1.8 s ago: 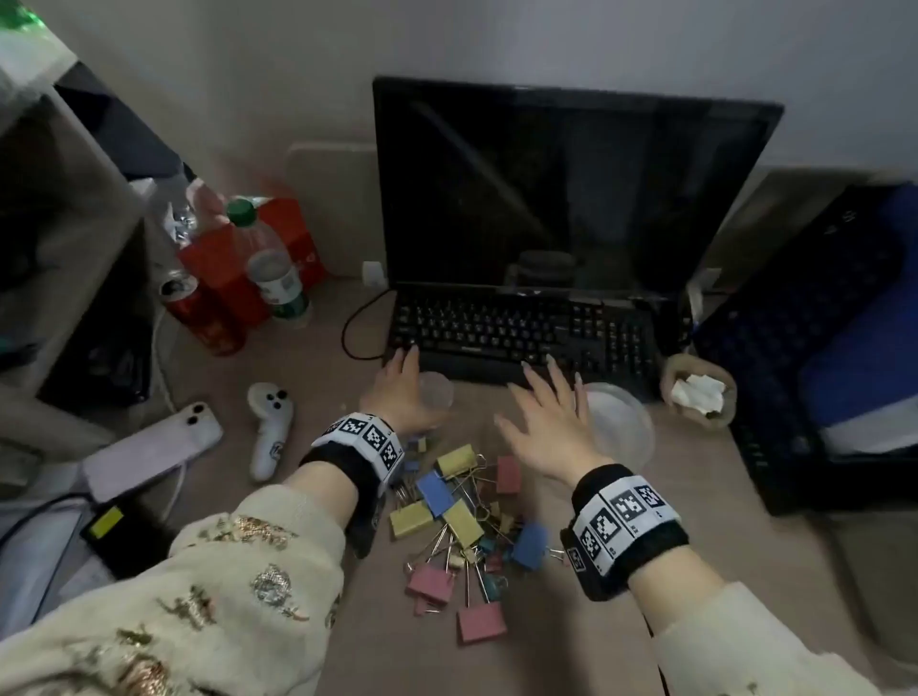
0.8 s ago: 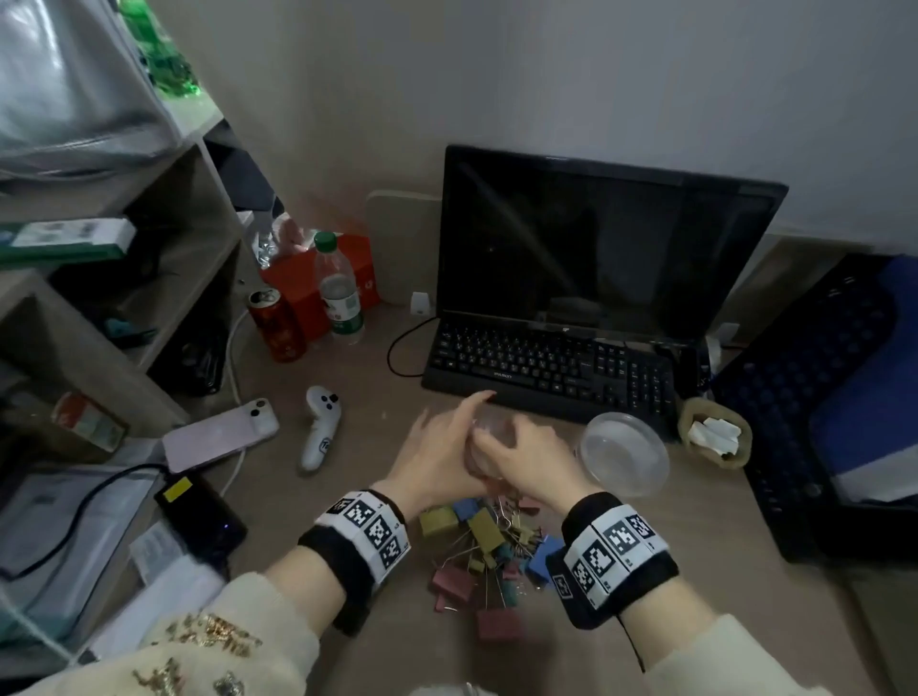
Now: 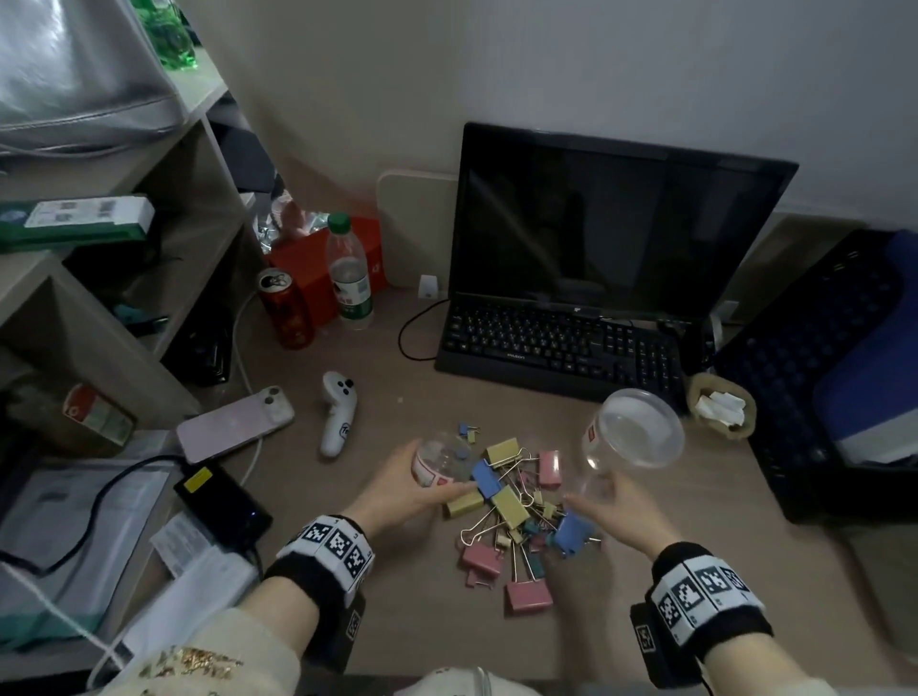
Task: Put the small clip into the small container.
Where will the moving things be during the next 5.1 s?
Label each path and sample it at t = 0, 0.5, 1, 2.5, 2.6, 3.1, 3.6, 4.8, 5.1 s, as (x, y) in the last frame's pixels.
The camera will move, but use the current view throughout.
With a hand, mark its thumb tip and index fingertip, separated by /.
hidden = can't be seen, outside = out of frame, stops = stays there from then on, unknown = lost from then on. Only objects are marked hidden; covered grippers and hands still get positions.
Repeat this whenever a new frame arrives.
small clear plastic container: (442, 461) (447, 458) (462, 457) (417, 436) (418, 436) (419, 434) (412, 439) (407, 449) (421, 452)
small clear round lid: (595, 491) (643, 535) stops
left hand: (474, 494)/(449, 459) (469, 496)/(448, 443) (489, 495)/(471, 440) (430, 457)/(407, 413) (428, 459)/(406, 413) (435, 457)/(413, 416) (423, 463)/(403, 418) (423, 472)/(397, 426) (435, 476)/(414, 430)
right hand: (557, 495)/(591, 473) (608, 528)/(659, 529) (595, 556)/(595, 544) (479, 434)/(472, 432) (483, 430)/(473, 429) (438, 419)/(428, 402) (457, 463)/(457, 453) (447, 469)/(454, 467) (435, 417)/(448, 425)

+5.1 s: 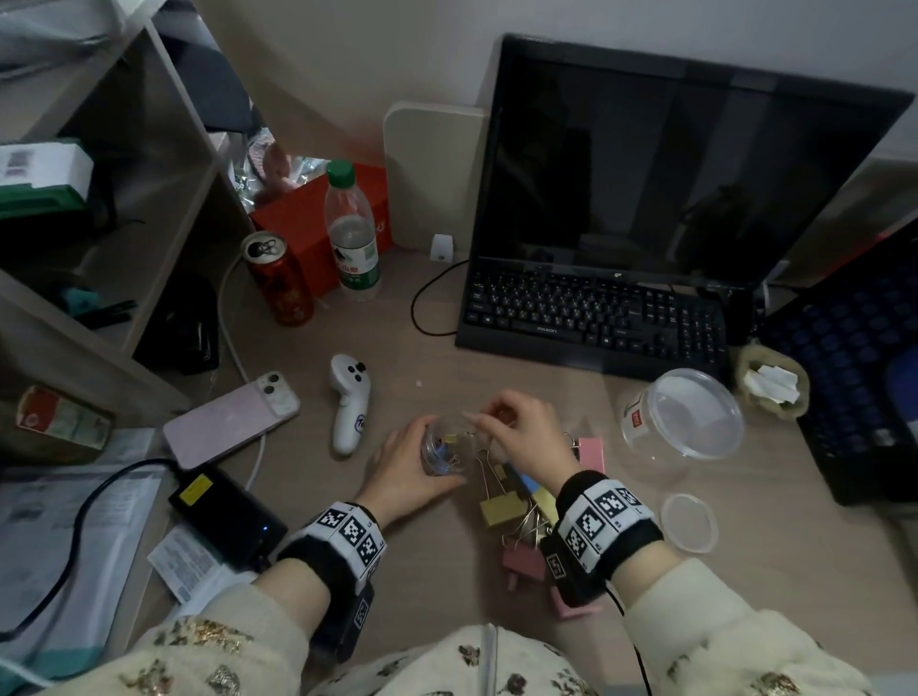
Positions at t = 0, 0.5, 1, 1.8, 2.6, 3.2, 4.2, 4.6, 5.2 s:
small clear plastic container: (449, 446) (451, 446) (456, 449) (469, 457) (520, 454) (518, 459) (528, 456) (505, 455) (491, 443)
large yellow binder clip: (546, 422) (546, 422) (546, 422) (546, 422) (546, 422) (546, 422) (546, 422) (546, 422) (532, 409)
left hand: (468, 476)/(438, 420) (470, 475)/(440, 415) (474, 480)/(445, 416) (492, 490)/(464, 430) (558, 487)/(509, 427) (552, 491)/(504, 430) (550, 497)/(520, 428) (536, 485)/(490, 422) (523, 472)/(481, 417)
right hand: (469, 413)/(482, 420) (517, 495)/(532, 460) (517, 475)/(498, 450) (484, 450)/(488, 423) (608, 512)/(596, 486) (567, 502)/(573, 482) (561, 455)/(556, 437) (557, 479)/(569, 463) (561, 482)/(537, 440)

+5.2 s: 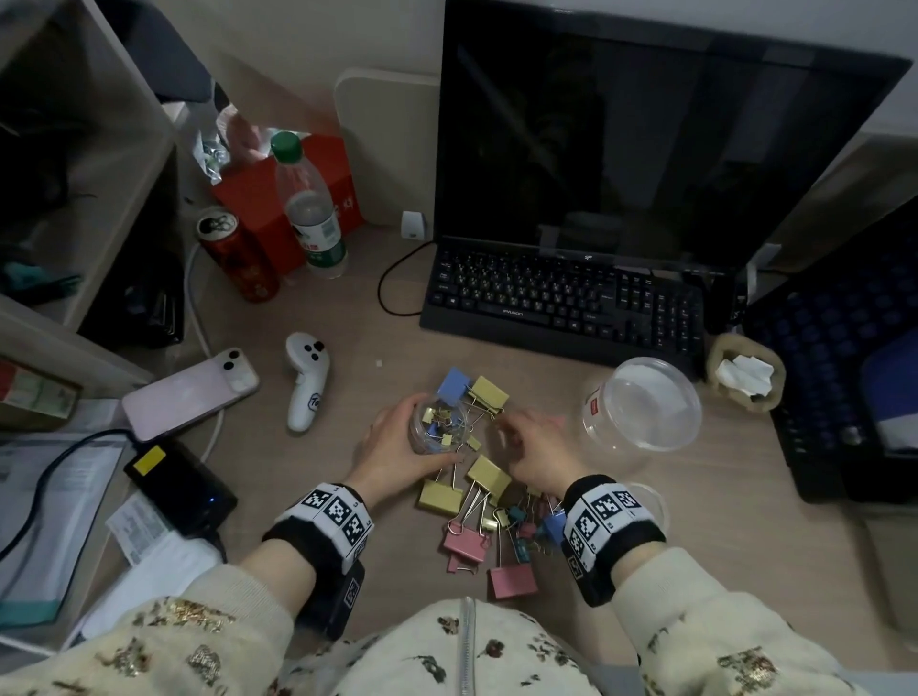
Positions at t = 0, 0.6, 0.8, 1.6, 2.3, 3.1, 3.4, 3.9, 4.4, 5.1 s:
small clear plastic container: (439, 426) (443, 426) (446, 425) (439, 428) (410, 420) (418, 423) (421, 428) (404, 426) (410, 426) (442, 441)
left hand: (465, 457)/(433, 400) (465, 457)/(439, 399) (468, 458)/(441, 397) (463, 460)/(434, 399) (436, 444)/(399, 395) (445, 448)/(410, 398) (449, 451)/(417, 401) (427, 448)/(396, 400) (435, 451)/(404, 401) (477, 469)/(444, 414)
right hand: (512, 467)/(494, 424) (544, 467)/(526, 426) (535, 471)/(519, 446) (526, 467)/(515, 458) (464, 451)/(480, 427) (487, 438)/(486, 422) (437, 402)/(440, 399) (452, 418)/(456, 405) (454, 413)/(457, 404) (559, 484)/(550, 461)

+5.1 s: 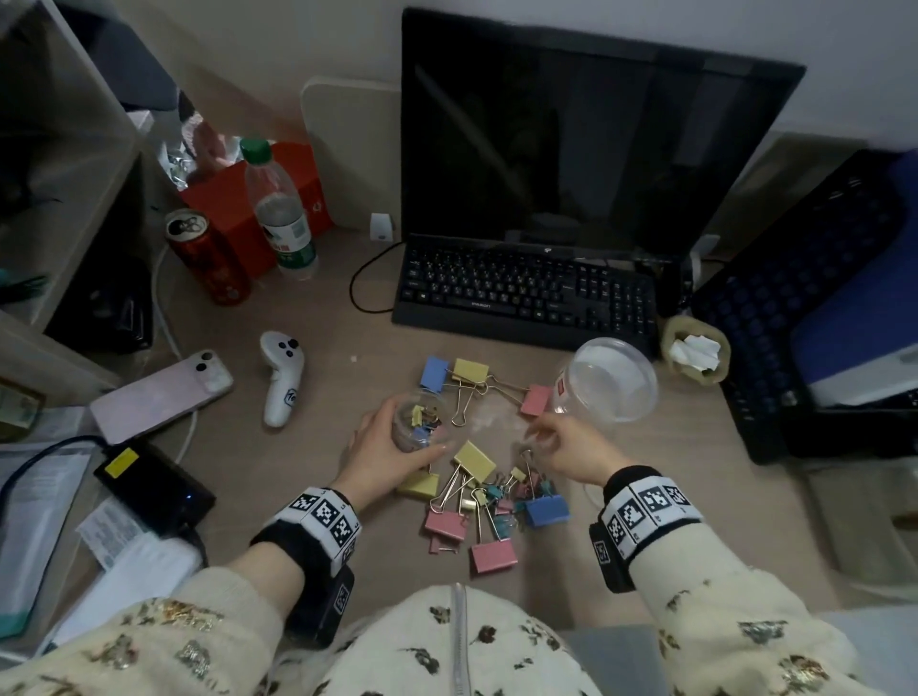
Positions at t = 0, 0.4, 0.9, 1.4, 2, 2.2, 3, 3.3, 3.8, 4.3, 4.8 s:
small clear plastic container: (419, 423) (442, 443) (457, 440) (466, 439) (461, 430) (462, 428) (467, 430) (449, 428) (447, 436) (457, 440) (461, 444)
left hand: (453, 446)/(420, 399) (474, 471)/(438, 419) (489, 466)/(451, 414) (500, 466)/(462, 409) (492, 456)/(453, 402) (494, 455)/(453, 402) (496, 460)/(457, 403) (482, 453)/(443, 405) (483, 463)/(437, 411) (492, 467)/(447, 413) (489, 473)/(452, 415)
right hand: (532, 460)/(523, 439) (508, 494)/(502, 464) (529, 457)/(524, 455) (521, 421)/(520, 415) (516, 484)/(507, 436) (513, 470)/(504, 443) (503, 408)/(500, 399) (505, 460)/(508, 439) (506, 498)/(491, 481) (514, 436)/(509, 433) (528, 498)/(511, 460)

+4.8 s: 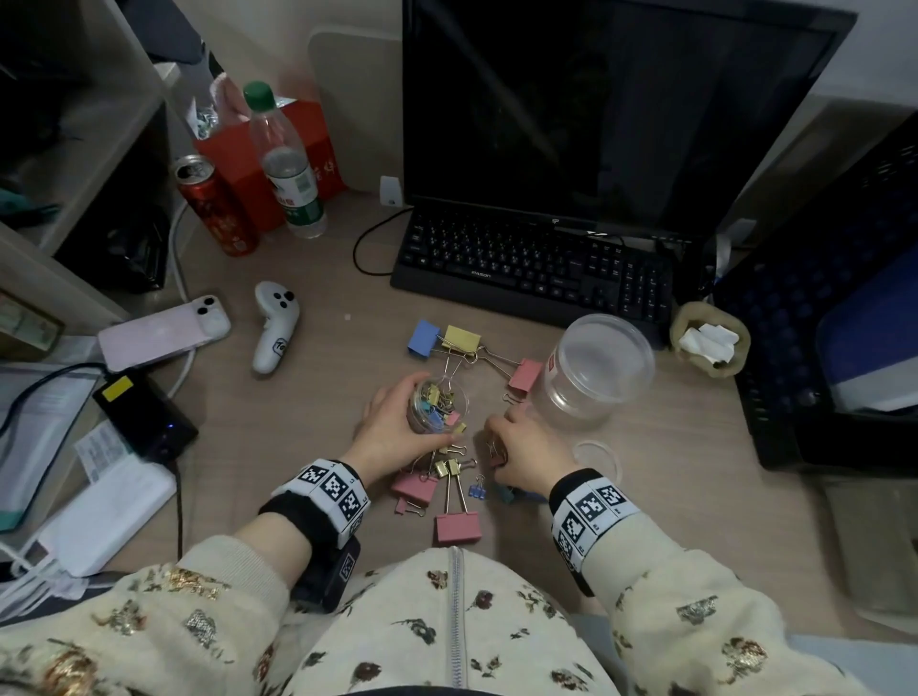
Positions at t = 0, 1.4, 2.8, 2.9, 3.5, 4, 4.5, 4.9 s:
small clear plastic container: (436, 406) (434, 404) (407, 406) (410, 406) (403, 404) (388, 405) (396, 403) (424, 407)
left hand: (459, 437)/(431, 377) (458, 435)/(430, 374) (435, 433)/(403, 379) (438, 434)/(404, 378) (431, 431)/(401, 377) (413, 436)/(387, 378) (417, 437)/(393, 374) (442, 443)/(423, 378)
right hand: (502, 471)/(491, 431) (501, 428)/(495, 424) (463, 455)/(451, 436) (472, 431)/(465, 418) (465, 471)/(467, 428) (450, 474)/(458, 444) (463, 460)/(472, 458) (469, 396)/(473, 397)

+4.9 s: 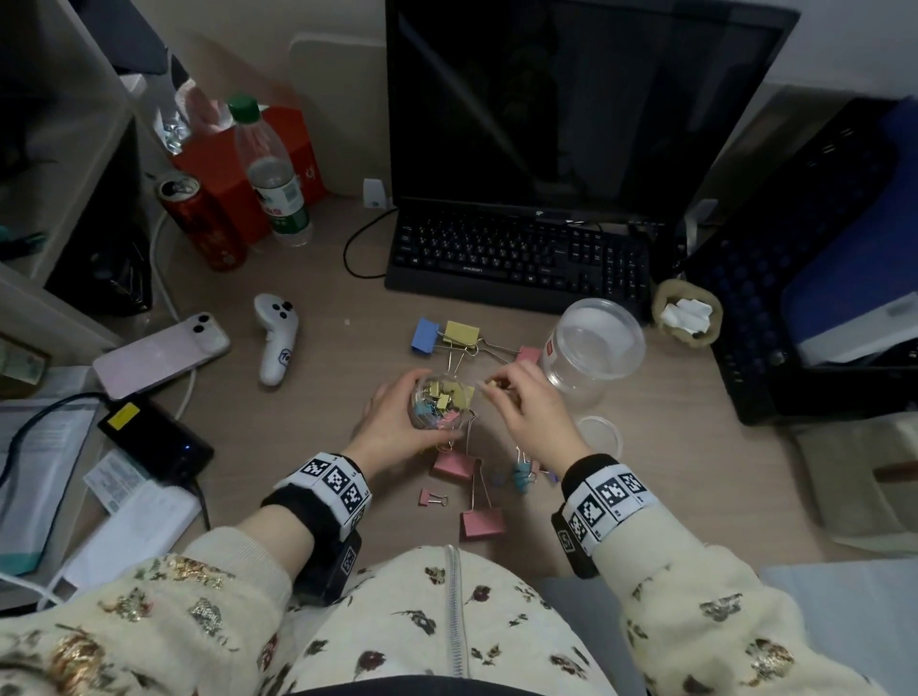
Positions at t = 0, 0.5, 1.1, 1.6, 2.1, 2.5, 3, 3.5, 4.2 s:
small clear plastic container: (439, 402) (458, 393) (452, 402) (453, 403) (450, 397) (467, 402) (472, 402) (451, 412) (454, 403)
small teal binder clip: (522, 481) (522, 481) (522, 481) (507, 476) (521, 451) (513, 383) hidden hidden hidden
left hand: (461, 434)/(433, 375) (481, 428)/(459, 368) (473, 435)/(449, 374) (472, 435)/(451, 377) (468, 431)/(449, 371) (485, 437)/(468, 378) (491, 439)/(473, 377) (474, 447)/(452, 385) (473, 437)/(457, 380)
right hand: (483, 388)/(486, 387) (526, 432)/(519, 415) (529, 471)/(517, 462) (498, 494)/(501, 455) (513, 456)/(513, 443) (494, 389)/(506, 382) (518, 385)/(512, 390) (504, 481)/(501, 465) (480, 398)/(484, 392)

